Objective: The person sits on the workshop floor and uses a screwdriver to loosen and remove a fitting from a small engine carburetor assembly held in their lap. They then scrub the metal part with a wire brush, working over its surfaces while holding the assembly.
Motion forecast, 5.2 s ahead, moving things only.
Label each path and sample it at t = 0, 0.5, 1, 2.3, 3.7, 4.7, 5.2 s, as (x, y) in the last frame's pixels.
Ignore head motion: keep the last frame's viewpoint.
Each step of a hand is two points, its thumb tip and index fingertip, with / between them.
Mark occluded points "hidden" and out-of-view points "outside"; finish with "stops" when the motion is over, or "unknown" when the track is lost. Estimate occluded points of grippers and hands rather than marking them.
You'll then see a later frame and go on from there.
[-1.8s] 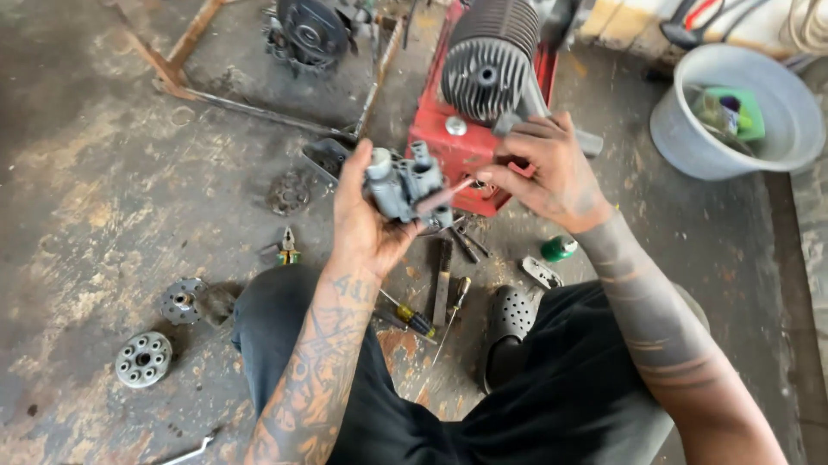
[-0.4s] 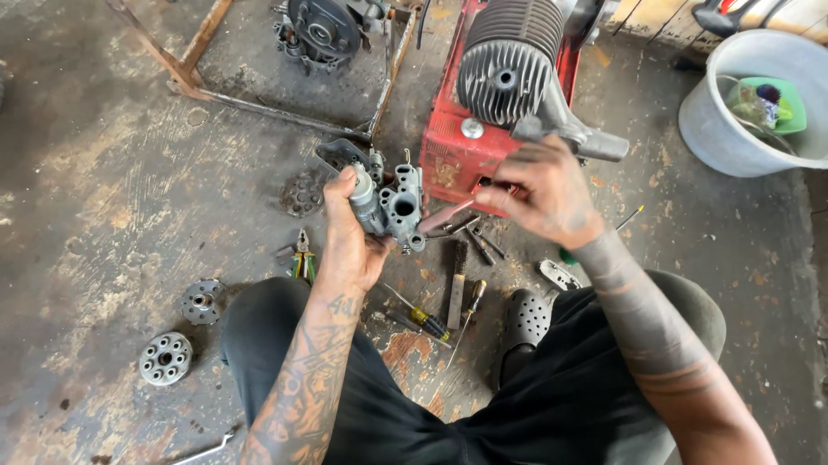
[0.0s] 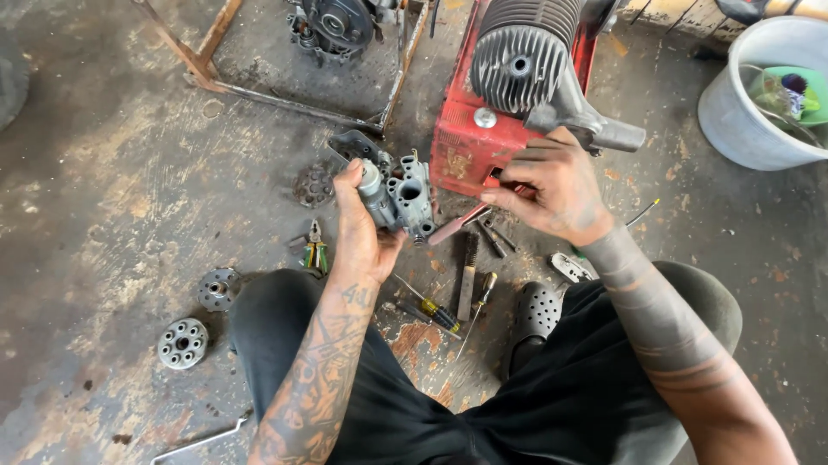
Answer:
silver metal carburetor: (397, 198) (410, 203) (416, 205) (419, 220) (420, 219) (433, 219) (449, 228)
red-handled toothbrush: (472, 214) (457, 223) (456, 225) (475, 230) (462, 250) (483, 244) (496, 227)
left hand: (357, 159)/(389, 166) (368, 161)/(401, 173) (372, 154)/(409, 172) (370, 164)/(440, 174) (374, 172)/(444, 168) (394, 174)/(459, 167) (409, 185)/(477, 197)
right hand: (475, 200)/(510, 195) (461, 208)/(492, 199) (468, 200)/(503, 191) (492, 169)/(514, 198) (492, 180)/(519, 214) (524, 174)/(542, 207) (530, 163)/(549, 198)

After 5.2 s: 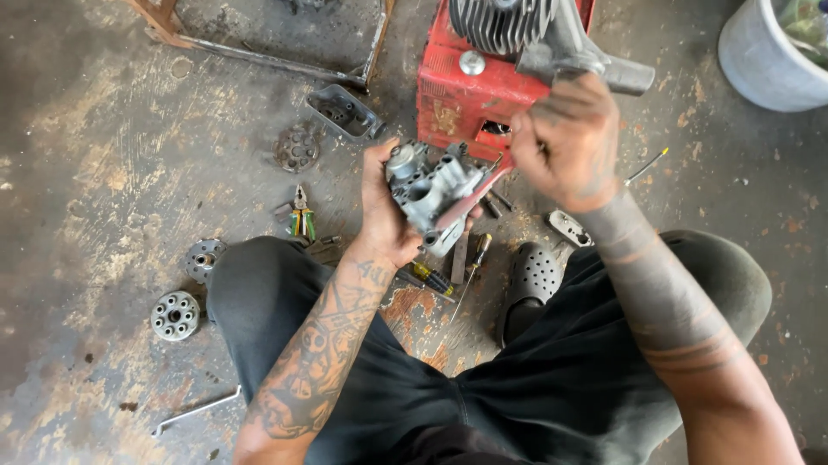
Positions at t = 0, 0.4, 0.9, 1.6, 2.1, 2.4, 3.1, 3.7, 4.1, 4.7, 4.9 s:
silver metal carburetor: (433, 192) (458, 214) (447, 204) (436, 198) (435, 190) (439, 189) (441, 190) (433, 187) (436, 186) (429, 203) (435, 199)
red-handled toothbrush: (484, 189) (506, 145) (485, 165) (487, 159) (497, 154) (483, 191) (485, 174) (481, 195) (489, 187) (513, 152) (517, 135)
left hand: (387, 147)/(463, 157) (414, 160)/(488, 169) (399, 153)/(479, 166) (386, 141)/(444, 158) (393, 155)/(416, 164) (402, 155)/(425, 168) (411, 150)/(430, 165) (400, 152)/(415, 171) (404, 155)/(420, 174) (391, 168)/(433, 156) (399, 175)/(435, 157)
right hand: (520, 116)/(541, 154) (539, 89)/(546, 122) (519, 104)/(544, 137) (527, 88)/(551, 138) (538, 100)/(564, 146) (516, 131)/(546, 168) (518, 121)/(552, 155) (506, 132)/(539, 170) (516, 127)/(546, 165) (547, 97)/(569, 141) (560, 83)/(573, 129)

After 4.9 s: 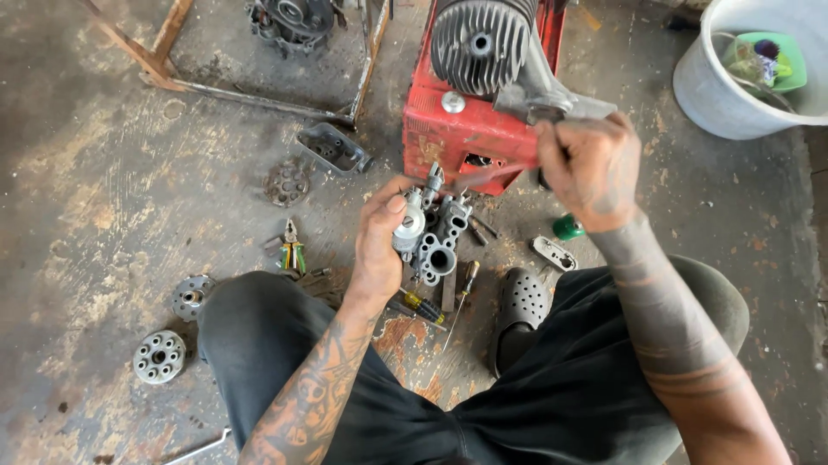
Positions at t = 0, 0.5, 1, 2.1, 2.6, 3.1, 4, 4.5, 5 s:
silver metal carburetor: (431, 230) (427, 225) (428, 220) (407, 235) (395, 235) (396, 243) (404, 247) (423, 276) (440, 280)
red-handled toothbrush: (507, 169) (512, 154) (512, 161) (518, 156) (505, 173) (501, 188) (485, 176) (511, 207) (521, 214)
left hand: (396, 206)/(430, 190) (394, 201)/(426, 195) (399, 196)/(417, 194) (355, 182)/(435, 193) (362, 191)/(435, 201) (363, 192)/(437, 207) (361, 184)/(435, 208) (399, 205)/(463, 234) (426, 212)/(474, 246)
right hand: (545, 123)/(558, 164) (556, 113)/(573, 157) (560, 117)/(580, 161) (557, 117)/(564, 170) (547, 123)/(552, 174) (550, 123)/(545, 181) (523, 125)/(541, 176) (510, 149)/(553, 182) (499, 168)/(543, 185)

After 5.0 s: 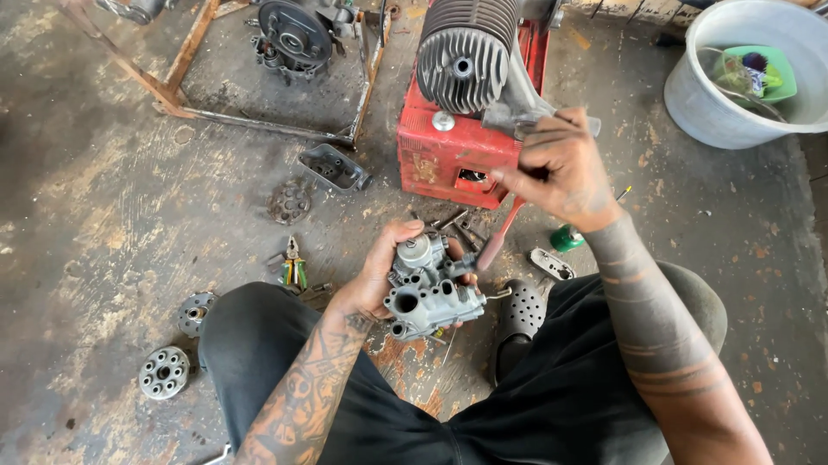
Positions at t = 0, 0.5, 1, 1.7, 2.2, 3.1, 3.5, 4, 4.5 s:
silver metal carburetor: (432, 285) (433, 282) (447, 276) (437, 263) (435, 266) (428, 259) (419, 255) (432, 268) (424, 265)
red-handled toothbrush: (510, 220) (493, 229) (492, 226) (477, 214) (476, 222) (492, 210) (495, 205) (497, 191) (497, 205)
left hand: (416, 219)/(465, 252) (418, 217)/(453, 241) (435, 232)/(455, 240) (416, 226)/(437, 234) (421, 234)/(442, 230) (406, 240)/(437, 224) (390, 228)/(434, 216) (417, 241)/(455, 225) (382, 229)/(442, 220)
right hand: (486, 176)/(531, 191) (489, 167)/(538, 196) (487, 170)/(531, 192) (480, 162)/(518, 189) (478, 164)/(520, 190) (492, 160)/(535, 192) (506, 144)/(543, 182) (517, 133)/(542, 180) (515, 137)/(540, 186)

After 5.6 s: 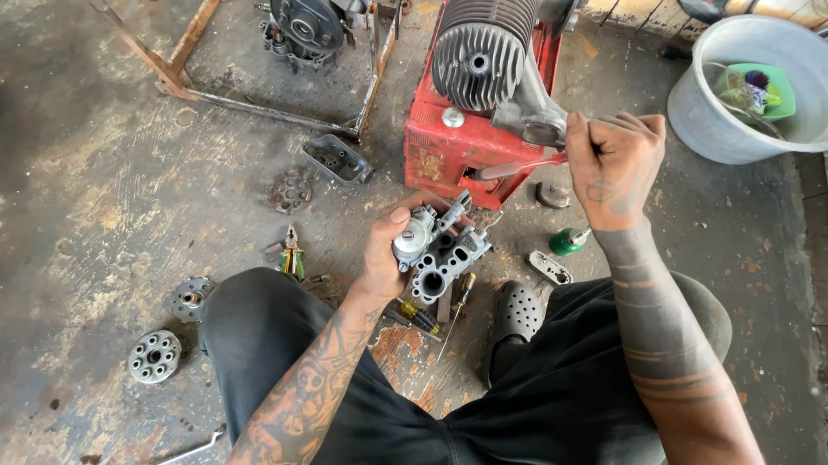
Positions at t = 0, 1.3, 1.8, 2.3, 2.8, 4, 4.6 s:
silver metal carburetor: (439, 251) (425, 220) (437, 225) (440, 229) (440, 227) (444, 233) (444, 234)
red-handled toothbrush: (533, 164) (468, 165) (467, 181) (471, 198) (483, 181) (482, 195) (482, 195)
left hand: (399, 214)/(451, 213) (383, 166)/(411, 180) (389, 167)/(439, 182) (406, 178)/(436, 190) (407, 179)/(434, 191) (415, 186)/(430, 193) (417, 188)/(432, 193)
right hand: (571, 112)/(580, 168) (455, 216)/(453, 200) (474, 209)/(481, 204) (484, 194)/(501, 195) (494, 175)/(520, 180) (502, 171)/(531, 188) (501, 171)/(533, 188)

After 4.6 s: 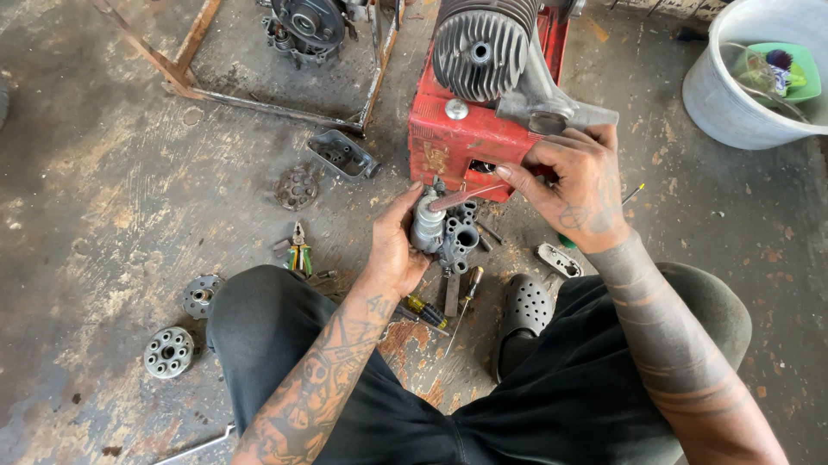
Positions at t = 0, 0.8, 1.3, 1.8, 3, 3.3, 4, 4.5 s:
silver metal carburetor: (445, 230) (446, 233) (457, 248) (449, 237) (449, 212) (441, 216) (402, 211) (404, 216)
red-handled toothbrush: (481, 190) (481, 189) (481, 203) (502, 179) (479, 143) (473, 147) (480, 197) (459, 210)
left hand: (416, 184)/(432, 189) (420, 186)/(434, 190) (433, 196)/(448, 204) (423, 174)/(453, 198) (406, 179)/(424, 183) (439, 190)/(413, 178) (364, 174)/(410, 170) (367, 174)/(411, 176)
right hand: (499, 165)/(533, 180) (496, 166)/(529, 179) (492, 178)/(527, 183) (516, 156)/(555, 166) (447, 185)/(457, 186) (463, 184)/(462, 187) (487, 188)/(491, 219) (467, 205)/(483, 202)

